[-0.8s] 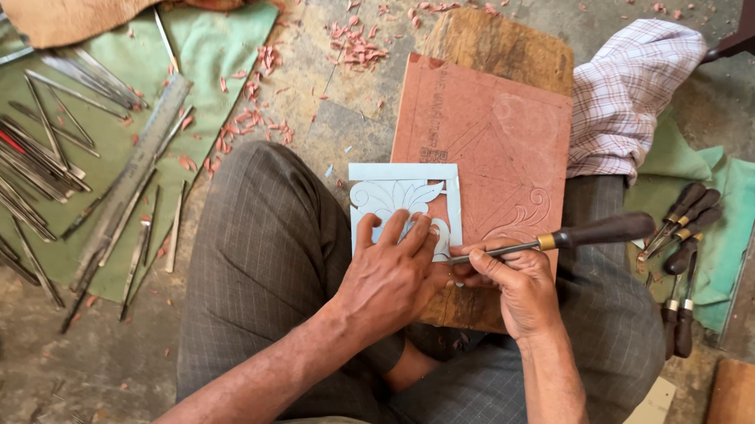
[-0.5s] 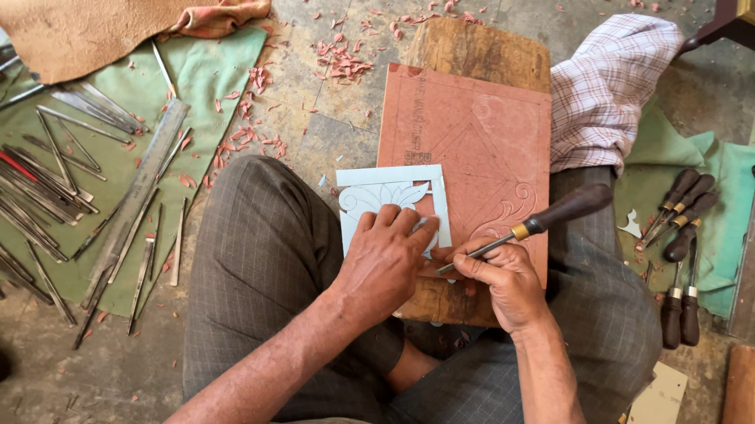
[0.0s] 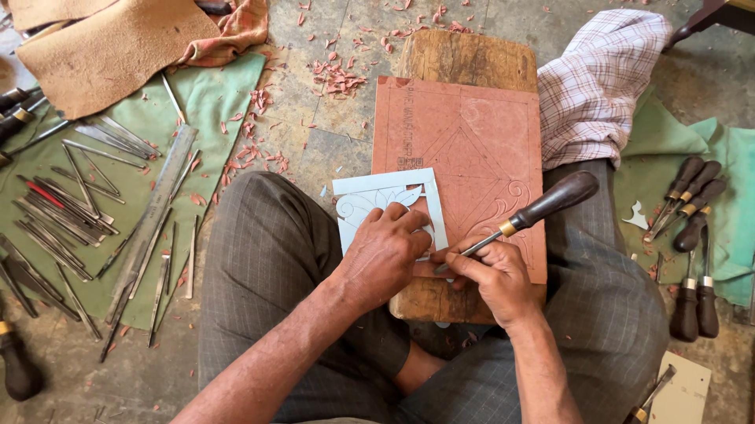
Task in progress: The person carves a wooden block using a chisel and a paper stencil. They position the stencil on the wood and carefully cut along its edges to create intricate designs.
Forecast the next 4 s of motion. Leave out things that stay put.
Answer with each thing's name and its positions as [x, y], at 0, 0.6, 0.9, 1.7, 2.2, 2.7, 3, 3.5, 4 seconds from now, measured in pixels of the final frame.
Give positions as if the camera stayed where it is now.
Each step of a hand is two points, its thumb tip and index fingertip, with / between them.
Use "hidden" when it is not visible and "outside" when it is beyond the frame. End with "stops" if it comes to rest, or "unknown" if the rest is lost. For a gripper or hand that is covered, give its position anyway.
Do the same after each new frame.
light blue paper stencil: [389, 218] [390, 220] [390, 220] [390, 220] [386, 216] [384, 216] [390, 218] [390, 218] [409, 200]
chisel with dark wooden handle and brass ferrule: [514, 225] [514, 225] [510, 224] [514, 226] [510, 223] [519, 230] [521, 229] [521, 229] [560, 231]
left hand: [437, 272]/[422, 251] [288, 183]/[251, 169] [283, 216]/[228, 181] [347, 275]/[321, 244] [346, 254]/[327, 231] [348, 256]/[323, 223] [350, 205]/[335, 169] [395, 194]/[375, 144] [369, 185]/[357, 164]
right hand: [450, 254]/[439, 259] [450, 254]/[441, 257] [451, 251]/[438, 255] [452, 249]/[444, 252] [448, 245]/[440, 250] [455, 244]/[447, 245] [454, 245]/[448, 249] [455, 246]/[447, 249] [486, 227]/[476, 224]

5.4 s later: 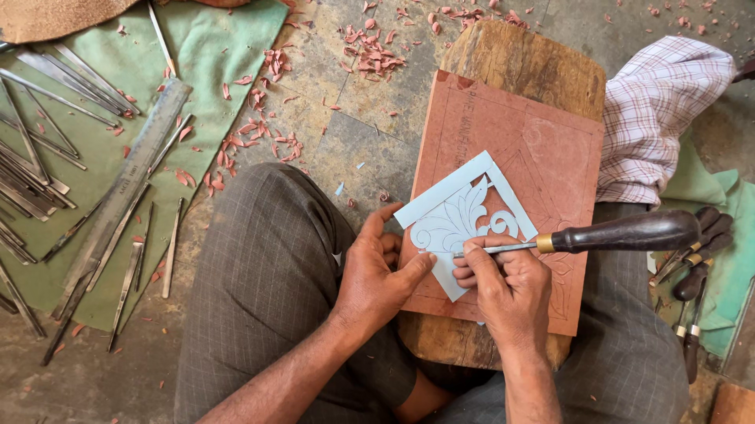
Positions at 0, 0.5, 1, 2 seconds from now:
chisel with dark wooden handle and brass ferrule: [564, 240] [541, 214] [561, 236] [591, 247]
left hand: [430, 256]/[399, 205] [427, 256]/[401, 213] [427, 258]/[401, 216] [450, 215]/[415, 156]
right hand: [472, 245]/[466, 245] [464, 242]/[461, 243] [469, 245]/[463, 244] [496, 243]/[488, 238]

